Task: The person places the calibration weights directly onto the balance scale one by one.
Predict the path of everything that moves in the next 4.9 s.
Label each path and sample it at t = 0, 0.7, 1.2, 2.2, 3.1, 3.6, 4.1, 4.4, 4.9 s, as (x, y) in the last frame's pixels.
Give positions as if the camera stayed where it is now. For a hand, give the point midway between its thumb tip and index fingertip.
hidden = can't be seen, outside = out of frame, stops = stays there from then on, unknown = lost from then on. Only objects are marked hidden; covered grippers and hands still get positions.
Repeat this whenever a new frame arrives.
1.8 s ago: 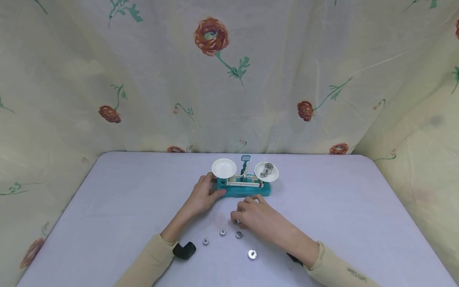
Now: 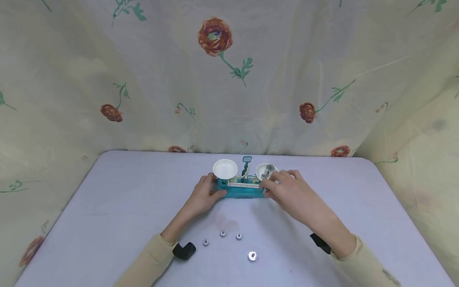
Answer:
small silver calibration weight: (265, 191) (265, 177) (263, 175) stops
left hand: (228, 180) (228, 180) (228, 180) (229, 180) (228, 180) (223, 181) (221, 186) (225, 197) (235, 219)
right hand: (267, 189) (272, 178) (272, 177) (272, 176) (277, 172) (273, 182) (270, 182) stops

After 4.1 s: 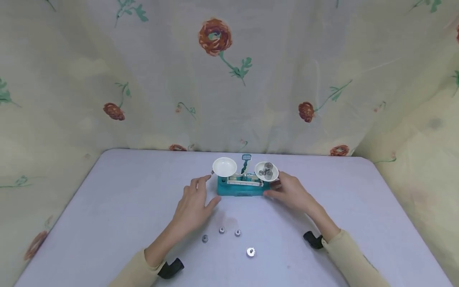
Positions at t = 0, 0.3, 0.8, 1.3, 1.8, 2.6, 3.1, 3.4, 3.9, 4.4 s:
small silver calibration weight: (222, 230) (222, 230) (222, 230) (222, 230) (223, 228) (223, 227) (219, 212) (218, 200) (219, 187) (221, 175)
left hand: (221, 184) (224, 194) (234, 216) (233, 222) (230, 225) (229, 223) (226, 210) (226, 199) (227, 187) (230, 176)

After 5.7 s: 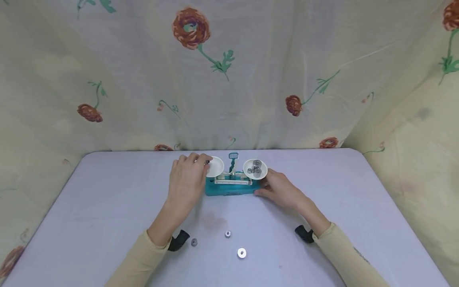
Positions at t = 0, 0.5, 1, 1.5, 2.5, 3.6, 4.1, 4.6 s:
left hand: (216, 162) (216, 162) (218, 165) (223, 177) (235, 211) (236, 230) (233, 229) (232, 225)

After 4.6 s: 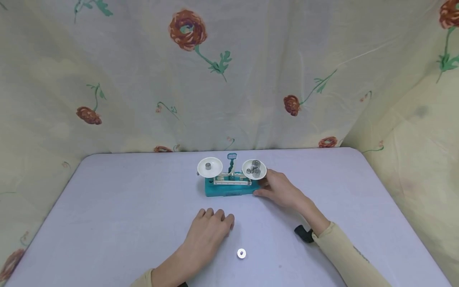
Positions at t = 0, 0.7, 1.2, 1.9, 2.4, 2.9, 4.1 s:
small silver calibration weight: hidden hidden (221, 202) (214, 191) (211, 181) (205, 171) (206, 169)
left hand: (232, 225) (232, 211) (227, 201) (223, 187) (220, 179) (215, 171) (215, 168)

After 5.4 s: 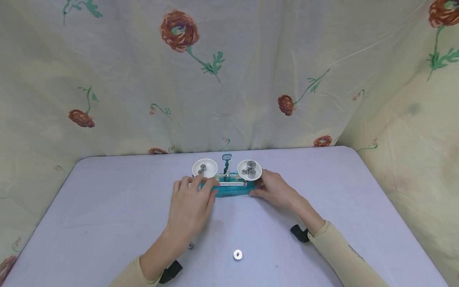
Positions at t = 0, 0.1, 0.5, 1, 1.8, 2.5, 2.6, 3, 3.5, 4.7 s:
large silver calibration weight: (237, 254) (237, 254) (237, 254) (237, 254) (237, 254) (237, 254) (237, 254) (239, 255) (236, 245) (215, 209)
left hand: (223, 185) (224, 187) (230, 197) (236, 215) (250, 236) (249, 247) (249, 248) (246, 250) (242, 242) (224, 207)

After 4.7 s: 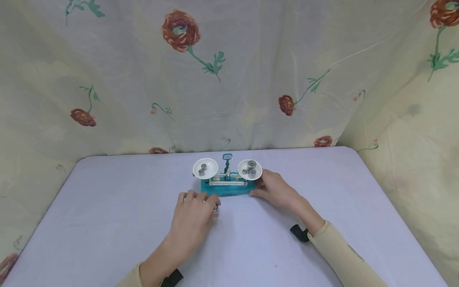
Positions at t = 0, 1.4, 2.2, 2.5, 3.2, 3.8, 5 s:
large silver calibration weight: (215, 209) (206, 174) (210, 167) stops
left hand: (224, 206) (217, 174) (220, 165) (221, 165) (221, 163) (220, 164) (219, 184)

